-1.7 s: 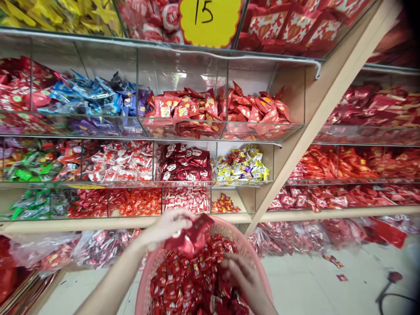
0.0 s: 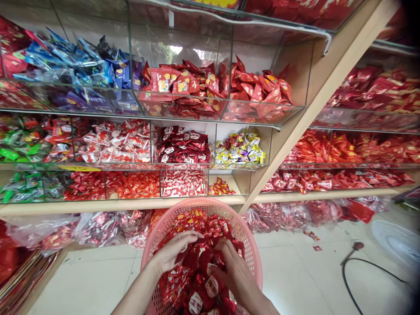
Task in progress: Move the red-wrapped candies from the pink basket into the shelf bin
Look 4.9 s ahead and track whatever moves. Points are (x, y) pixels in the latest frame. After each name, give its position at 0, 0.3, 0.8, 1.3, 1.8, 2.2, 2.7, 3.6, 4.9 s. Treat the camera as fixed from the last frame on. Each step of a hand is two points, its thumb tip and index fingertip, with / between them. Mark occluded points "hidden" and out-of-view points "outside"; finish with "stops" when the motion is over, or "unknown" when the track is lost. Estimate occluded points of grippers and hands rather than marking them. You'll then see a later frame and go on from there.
handful of dark red candy packets: (196, 250) (199, 254) (190, 257) (176, 253) (178, 252) (187, 258) (194, 246) (202, 244) (205, 245)
left hand: (197, 239)/(202, 237) (202, 243)/(207, 240) (191, 242)/(197, 243) (179, 237)/(186, 237) (184, 235)/(189, 234) (191, 244)/(194, 242) (192, 242)/(194, 246) (206, 255)/(209, 251) (203, 233)/(207, 229)
right hand: (216, 267)/(213, 255) (214, 262)/(208, 254) (217, 253)/(216, 256) (205, 267)/(209, 270) (204, 261)/(200, 243) (199, 255)/(186, 245) (204, 247)/(202, 250) (208, 244)/(206, 236) (218, 245)/(214, 251)

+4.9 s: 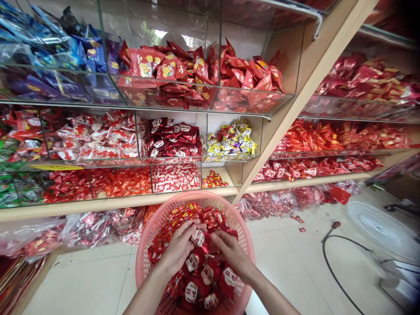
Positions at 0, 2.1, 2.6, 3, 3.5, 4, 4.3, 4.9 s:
handful of dark red candy packets: hidden hidden (159, 143) (165, 160) (195, 215) (189, 245) (192, 253) (191, 261)
left hand: (197, 226)/(200, 222) (169, 151)/(157, 145) (162, 147)/(159, 144) (162, 155)/(163, 150) (191, 206)/(194, 203) (185, 237)/(185, 244) (191, 246)/(188, 255) (183, 270)/(184, 265)

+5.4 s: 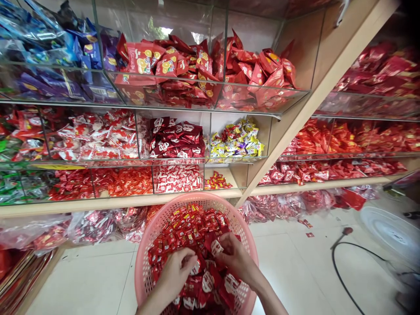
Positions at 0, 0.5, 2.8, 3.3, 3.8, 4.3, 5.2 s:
handful of dark red candy packets: (195, 265) (202, 244) hidden hidden hidden hidden hidden
handful of dark red candy packets: hidden hidden (169, 131) (168, 133) (183, 164) (197, 225) (187, 234)
left hand: (198, 255)/(200, 258) (210, 233)/(209, 235) (164, 136)/(173, 129) (171, 132)/(174, 121) (190, 165)/(190, 150) (198, 219)/(195, 212) (183, 224)/(185, 223)
right hand: (218, 254)/(222, 246) (239, 239)/(241, 229) unknown

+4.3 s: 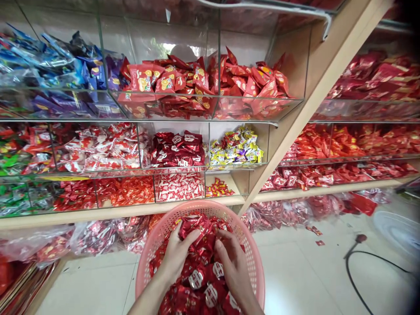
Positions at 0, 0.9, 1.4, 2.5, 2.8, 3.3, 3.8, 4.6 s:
handful of dark red candy packets: (198, 234) (188, 245) (184, 254) (200, 261) (195, 258) (195, 261) (197, 255) (191, 260)
dark red candy packet with white label: hidden (218, 245) (230, 265) hidden hidden hidden hidden hidden
dark red candy packet with white label: hidden hidden hidden hidden (231, 241) (242, 263) (240, 264) (236, 268)
left hand: (199, 229)/(196, 221) (184, 234)/(187, 232) (182, 239)/(182, 235) (200, 250)/(202, 248) (195, 247)/(195, 245) (196, 251)/(195, 249) (194, 242)/(203, 246) (184, 237)/(198, 241)
right hand: (219, 243)/(216, 233) (230, 244)/(231, 250) (236, 254)/(241, 263) (221, 265)/(208, 255) (240, 243)/(238, 248) (249, 254)/(247, 260) (222, 247)/(212, 237) (233, 233)/(236, 243)

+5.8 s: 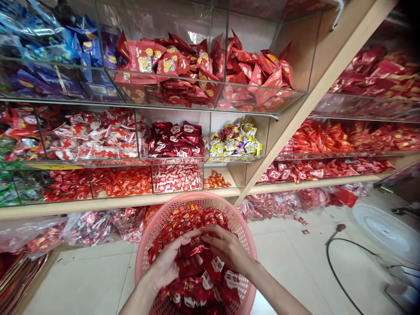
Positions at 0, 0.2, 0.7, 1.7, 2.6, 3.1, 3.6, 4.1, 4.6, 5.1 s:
handful of dark red candy packets: (192, 249) (189, 256) (171, 246) (190, 239) hidden hidden hidden hidden hidden hidden
left hand: (191, 240)/(200, 230) (189, 234)/(199, 229) (168, 224)/(177, 218) (179, 223)/(192, 222) (168, 226)/(173, 226) (168, 227)/(173, 227) (169, 227)/(175, 227) (170, 227)/(175, 228) (172, 228)/(176, 229) (174, 227)/(178, 228)
right hand: (210, 246)/(200, 239) (212, 244)/(203, 239) (213, 264)/(218, 268) (207, 235)/(212, 249) (184, 162)/(178, 148) (179, 154)/(170, 137) (174, 139)/(166, 132) (176, 137)/(167, 129) (178, 132)/(169, 122) (179, 128)/(171, 118)

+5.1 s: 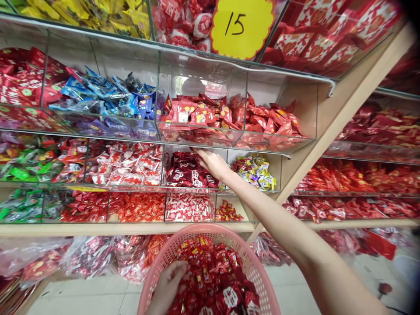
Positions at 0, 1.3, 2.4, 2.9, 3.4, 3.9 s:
handful of dark red candy packets: (200, 161) (198, 214) (203, 275) (202, 276) (203, 280) (210, 288)
left hand: (187, 264)/(189, 265) (195, 200)/(201, 198) (199, 258)/(201, 259) (199, 259)/(201, 257) (199, 262)/(201, 259) (206, 268)/(207, 267)
right hand: (201, 160)/(194, 151) (205, 224)/(190, 211) (214, 313)/(201, 283) (220, 282)/(220, 262) (215, 279)/(216, 259) (227, 291)/(223, 263)

